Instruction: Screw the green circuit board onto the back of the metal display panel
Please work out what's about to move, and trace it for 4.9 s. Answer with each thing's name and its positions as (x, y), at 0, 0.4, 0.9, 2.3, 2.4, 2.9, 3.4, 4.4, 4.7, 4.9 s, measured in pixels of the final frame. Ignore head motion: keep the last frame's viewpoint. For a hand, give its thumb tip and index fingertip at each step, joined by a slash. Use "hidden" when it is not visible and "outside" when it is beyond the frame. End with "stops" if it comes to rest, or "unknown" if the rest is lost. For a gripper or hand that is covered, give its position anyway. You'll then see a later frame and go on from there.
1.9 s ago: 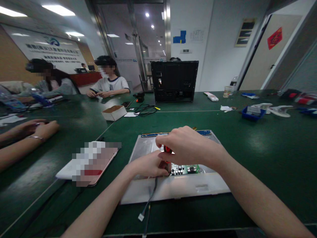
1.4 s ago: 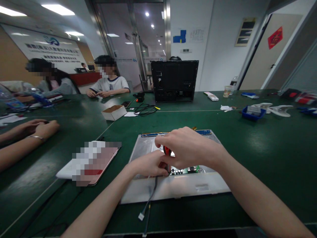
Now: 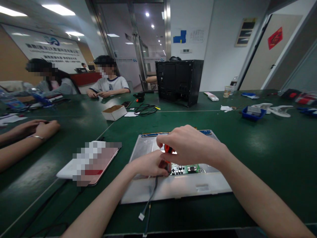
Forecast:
orange and black screwdriver: (168, 150) (169, 149) (176, 137) (201, 131) (201, 132) (202, 133) (205, 131) (204, 136) (201, 138) (201, 138)
left hand: (167, 175)/(169, 174) (166, 175)/(168, 173) (160, 149)/(164, 149) (191, 151)/(193, 153) stops
right hand: (164, 155)/(165, 151) (164, 155)/(165, 149) (174, 138)/(176, 133) (207, 132)/(209, 134) (206, 133)/(209, 134) (206, 133)/(210, 135) (208, 133)/(212, 130) (204, 133)/(207, 119) (200, 135)/(203, 121) (200, 135)/(202, 122)

